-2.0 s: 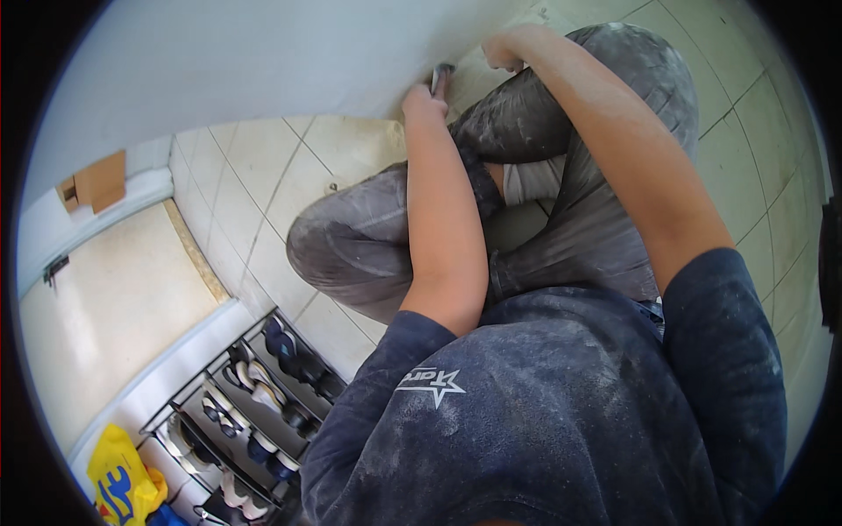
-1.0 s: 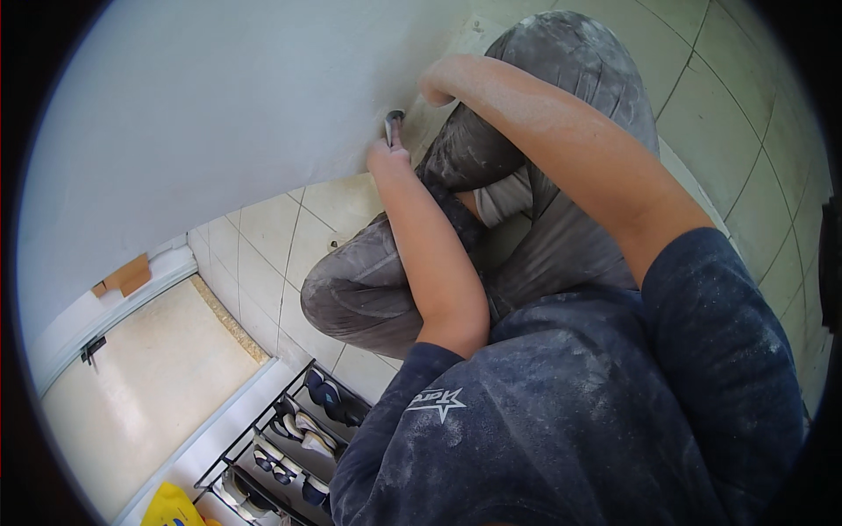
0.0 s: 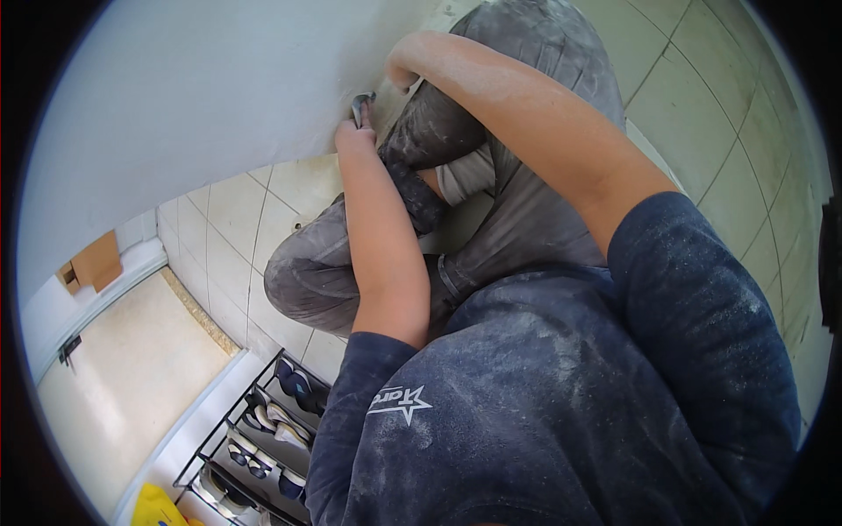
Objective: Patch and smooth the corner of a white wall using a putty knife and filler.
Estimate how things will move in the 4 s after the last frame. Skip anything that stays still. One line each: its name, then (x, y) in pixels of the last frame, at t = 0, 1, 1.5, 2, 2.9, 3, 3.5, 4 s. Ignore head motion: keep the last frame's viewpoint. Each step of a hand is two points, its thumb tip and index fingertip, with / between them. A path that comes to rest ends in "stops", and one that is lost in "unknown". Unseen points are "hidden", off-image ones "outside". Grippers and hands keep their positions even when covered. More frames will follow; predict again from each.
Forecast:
folded dusty white sandpaper: (360, 108) (215, 254) (210, 222) (227, 216) (365, 117) (382, 115) (374, 103) (366, 106)
left hand: (363, 110)/(354, 127) (217, 256)/(206, 231) (204, 250)/(207, 242) (221, 237)/(224, 230) (352, 109)/(350, 105) (366, 113)/(361, 118) (361, 120)/(363, 124) (354, 124)/(354, 125)
right hand: (406, 95)/(407, 82) (401, 92)/(403, 82) (378, 136)/(373, 127) (377, 124)/(374, 109) outside outside outside outside

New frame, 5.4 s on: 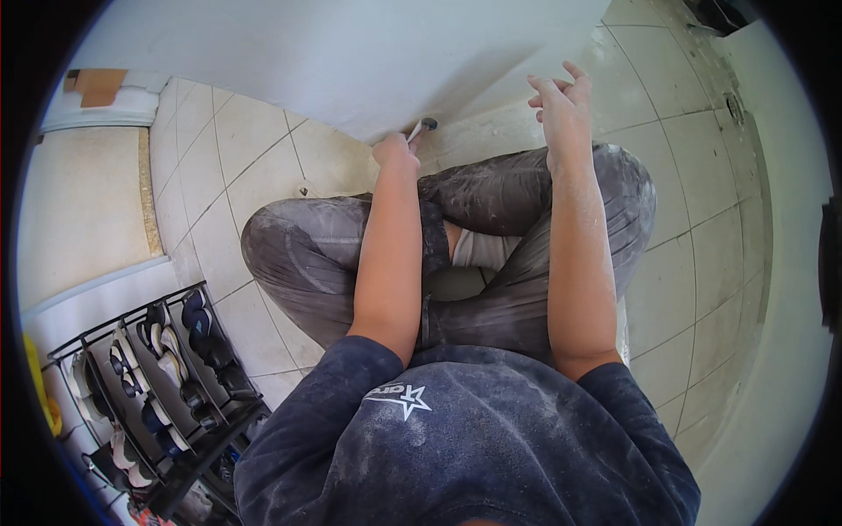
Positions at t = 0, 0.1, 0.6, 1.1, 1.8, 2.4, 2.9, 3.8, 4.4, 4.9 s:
left hand: (397, 128)/(399, 124) (396, 128)/(399, 125) (391, 131)/(406, 125) (397, 134)/(398, 130) (392, 130)/(398, 128) (393, 136)/(390, 134) (391, 133)/(394, 134) (383, 139)/(386, 141) (388, 139)/(387, 140) (395, 134)/(398, 133)
right hand: (537, 79)/(565, 68) (536, 77)/(563, 64) (673, 105)/(638, 61) (681, 102)/(638, 49) (671, 92)/(622, 46) (662, 83)/(604, 39) (644, 73)/(575, 36) (615, 64)/(553, 39) (576, 63)/(526, 46) (642, 70)/(591, 39)

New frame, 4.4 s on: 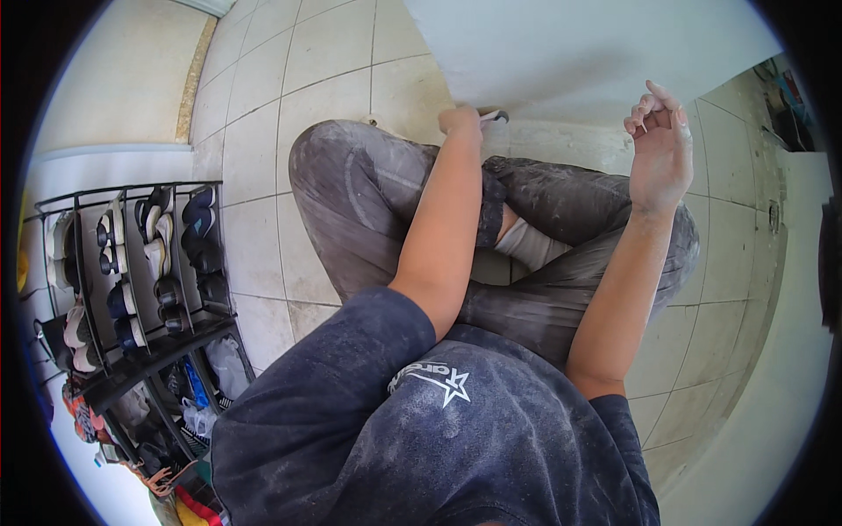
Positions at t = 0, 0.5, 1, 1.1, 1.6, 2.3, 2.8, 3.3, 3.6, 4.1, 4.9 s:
folded dusty white sandpaper: (489, 117) (498, 117) (506, 115) (506, 120) (509, 121) (514, 116) (513, 119) (503, 111) (509, 117) (511, 119) (546, 150)
left hand: (469, 110)/(465, 110) (477, 108)/(479, 108) (486, 108)/(483, 107) (485, 109)/(481, 108) (486, 114)/(485, 114) (493, 106)/(494, 112) (490, 110)/(485, 114) (483, 105)/(487, 106) (488, 111)/(488, 111) (486, 109)/(485, 109) (536, 142)/(531, 136)
right hand: (690, 120)/(654, 86) (732, 150)/(703, 107) (732, 151)/(706, 112) (729, 148)/(704, 111) (743, 168)/(729, 145) (747, 172)/(732, 148) (743, 168)/(728, 142) (739, 165)/(724, 139) (720, 142)/(702, 120) (708, 134)/(690, 113) (577, 108)/(579, 105)

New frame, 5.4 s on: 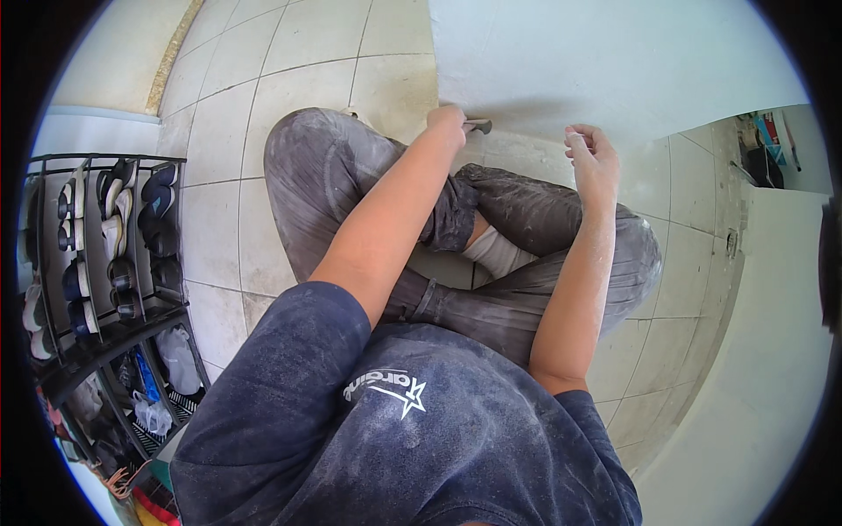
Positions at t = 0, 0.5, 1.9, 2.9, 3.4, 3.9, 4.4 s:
folded dusty white sandpaper: (474, 125) (469, 122) (504, 134) (539, 146) (564, 198) (561, 197) (559, 192)
left hand: (457, 117)/(456, 112) (459, 110)/(451, 104) (484, 138)/(501, 115) (505, 159)/(524, 120) (557, 209)/(558, 197) (553, 201)/(553, 189) (549, 193)/(548, 180)
right hand: (574, 133)/(573, 131) (579, 131)/(577, 129) (535, 148)/(527, 119) (585, 143)/(572, 126) (590, 193)/(591, 188) (588, 194)/(588, 179) (591, 190)/(591, 167)

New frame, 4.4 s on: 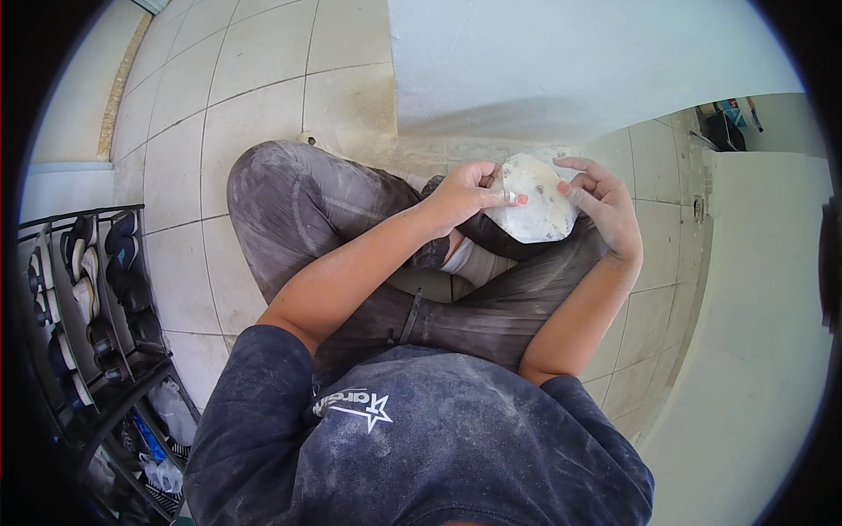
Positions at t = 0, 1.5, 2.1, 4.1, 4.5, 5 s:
folded dusty white sandpaper: (533, 199) (415, 142) (422, 143) (420, 148) (423, 149) (429, 146)
left hand: (523, 201)/(519, 186) (458, 164)/(444, 158) (468, 168)/(449, 163) (480, 166)/(456, 160) (481, 172)/(453, 167) (484, 175)/(452, 167)
right hand: (565, 194)/(562, 169) (417, 137)/(410, 142) (424, 138)/(420, 147) (429, 141)/(429, 149) (431, 139)/(430, 142) (434, 149)/(434, 140)

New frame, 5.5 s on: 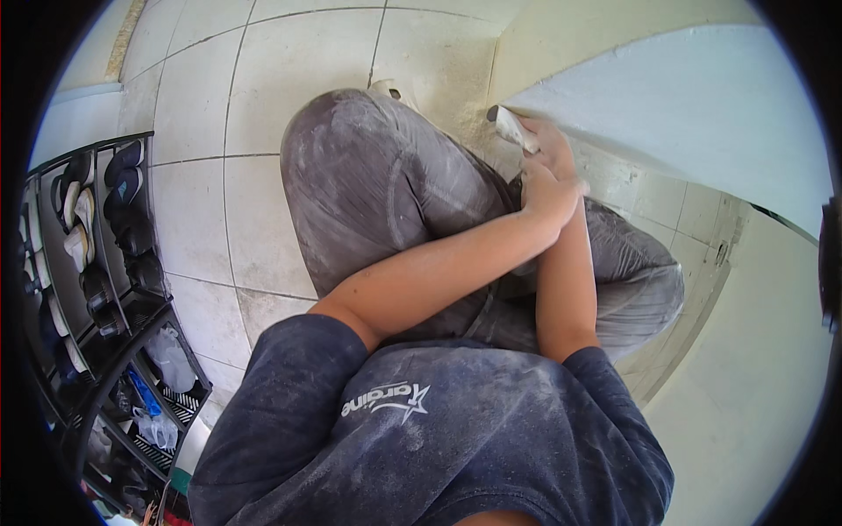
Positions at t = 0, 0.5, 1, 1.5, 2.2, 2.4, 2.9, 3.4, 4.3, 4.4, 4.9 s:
folded dusty white sandpaper: (512, 128) (504, 124) (502, 122) (510, 125) (514, 127) (512, 127) (515, 128) (516, 128) (505, 124) (503, 122) (496, 120)
left hand: (577, 187)/(539, 165) (571, 182)/(534, 155) (564, 182)/(533, 159) (568, 182)/(542, 157) (569, 185)/(541, 159) (567, 184)/(543, 159) (571, 179)/(543, 148) (578, 181)/(541, 164) (575, 177)/(525, 160) (573, 175)/(526, 163) (565, 176)/(508, 156)
right hand: (522, 123)/(514, 122) (511, 132)/(514, 119) (517, 122)/(514, 119) (516, 129)/(517, 126) (520, 127)/(516, 122) (521, 132)/(517, 119) (524, 129)/(522, 120) (532, 130)/(531, 118) (514, 134)/(509, 122) (509, 126)/(502, 121) (504, 118)/(491, 116)

